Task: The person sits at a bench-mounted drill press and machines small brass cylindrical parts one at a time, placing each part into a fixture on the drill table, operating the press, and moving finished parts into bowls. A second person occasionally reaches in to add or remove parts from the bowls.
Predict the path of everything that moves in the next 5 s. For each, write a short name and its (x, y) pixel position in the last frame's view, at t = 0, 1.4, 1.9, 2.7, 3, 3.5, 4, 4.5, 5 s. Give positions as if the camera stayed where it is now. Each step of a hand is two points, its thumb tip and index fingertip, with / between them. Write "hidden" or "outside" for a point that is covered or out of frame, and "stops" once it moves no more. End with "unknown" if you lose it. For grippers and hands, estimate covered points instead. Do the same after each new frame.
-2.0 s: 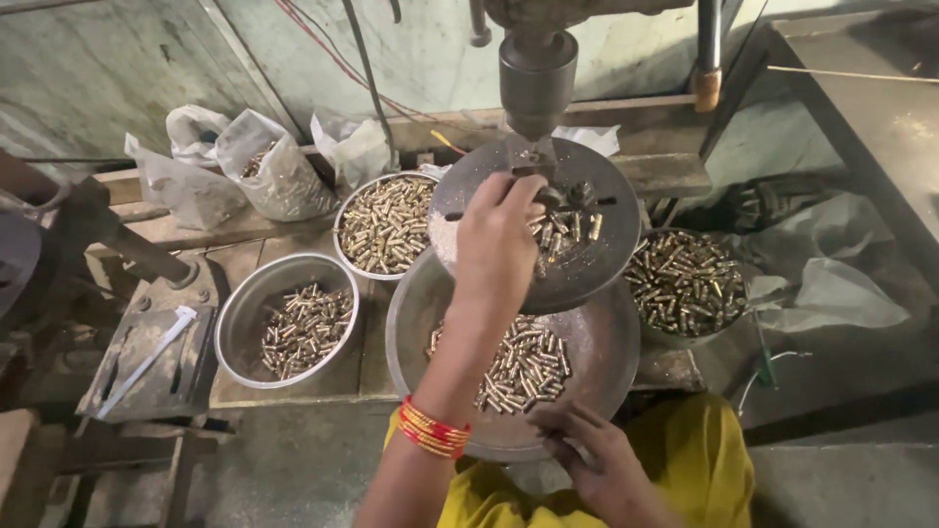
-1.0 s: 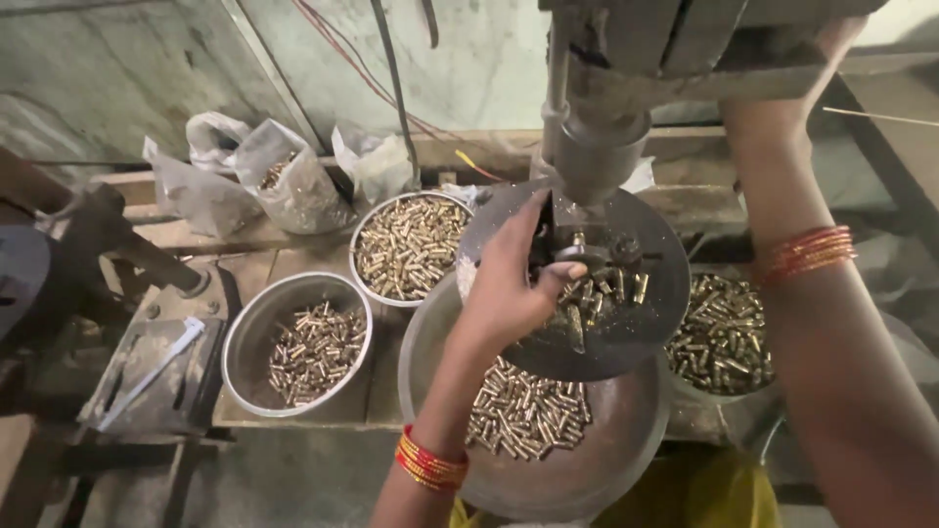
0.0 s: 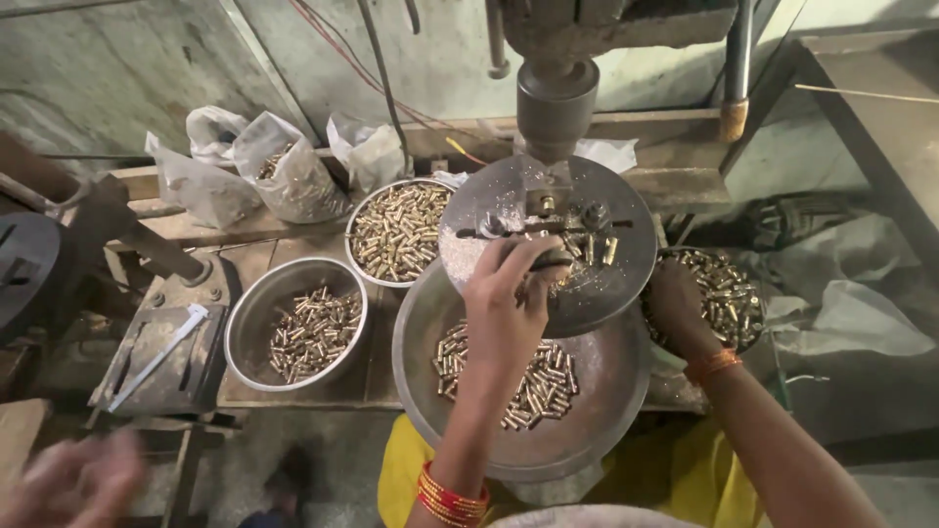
dark round metal part holder: (547, 261) (551, 275) (579, 309) (538, 241) (554, 223) (551, 255) (554, 215) (557, 267) (574, 279)
small brass cylinder: hidden (674, 254) (610, 298) (548, 212) (557, 205) (563, 233) hidden hidden hidden
left hand: (549, 266)/(551, 231) (557, 283)/(556, 251) (570, 308)/(576, 295) (540, 241)/(538, 218) (550, 222)/(501, 159) (573, 257)/(544, 183) (562, 224)/(555, 191) (564, 277)/(568, 251) (562, 282)/(578, 271)
right hand: (648, 281)/(648, 276) (682, 270)/(681, 262) (644, 301)/(622, 280) (625, 303)/(606, 286) (672, 266)/(678, 263) (730, 18)/outside (646, 181)/(645, 180) (674, 290)/(674, 286) (648, 270)/(640, 255)

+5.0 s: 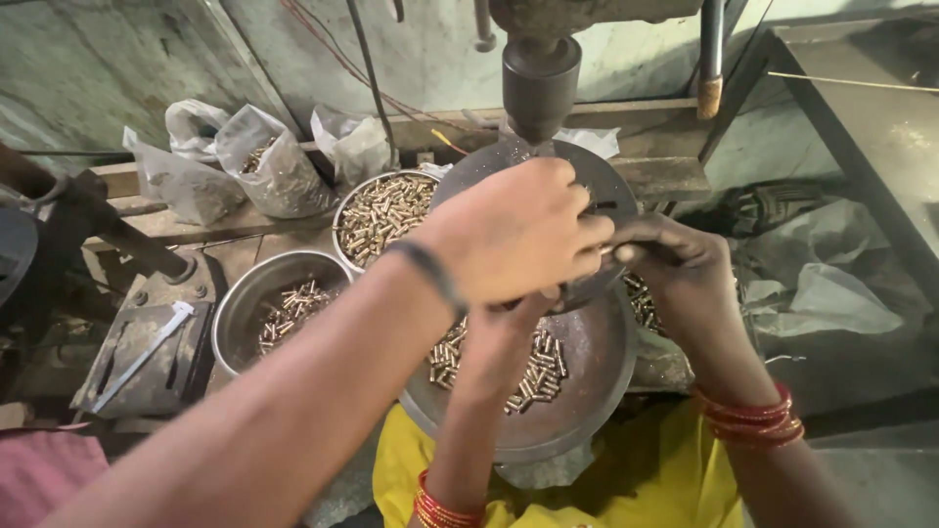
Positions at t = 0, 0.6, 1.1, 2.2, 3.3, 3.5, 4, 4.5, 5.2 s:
dark round metal part holder: (554, 261) (574, 275) (540, 218) (561, 208) (545, 205) (549, 209) (553, 222) (537, 253) (499, 307)
long thin wooden stick: (861, 82) (861, 82) (861, 82) (861, 82) (861, 82) (884, 53) (860, 112) (821, 208) (702, 278)
small brass cylinder: (606, 251) (586, 247) hidden hidden hidden hidden hidden hidden hidden
left hand: (543, 263)/(558, 252) (566, 286)/(567, 248) (521, 231)/(532, 194) (554, 214)/(525, 150) (568, 212)/(561, 181) (569, 217)/(561, 184) (564, 229)/(564, 196) (553, 265)/(552, 231) (498, 292)/(509, 287)
right hand: (625, 253)/(617, 238) (611, 264)/(596, 240) (601, 274)/(577, 256) outside (785, 114)/(795, 117) (819, 86)/(806, 90) (849, 88)/(846, 92) (782, 274)/(795, 266) (618, 246)/(624, 238)

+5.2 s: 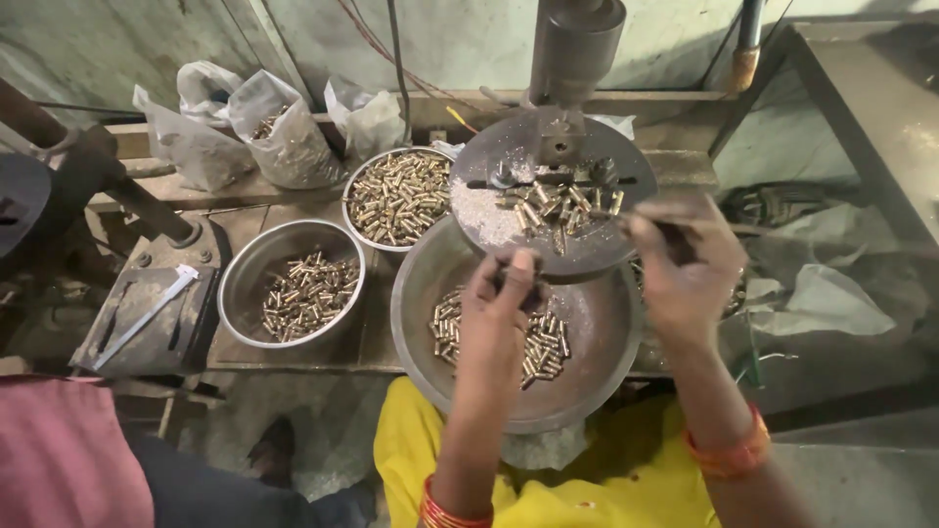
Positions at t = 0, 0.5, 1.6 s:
dark round metal part holder: (516, 279) (495, 300) (485, 307)
long thin wooden stick: (756, 232) (619, 353) hidden
left hand: (517, 263)/(527, 259) (513, 276)/(522, 274) (497, 279)/(508, 278)
right hand: (643, 221)/(650, 213) (584, 175)/(580, 158) (676, 170)/(673, 168)

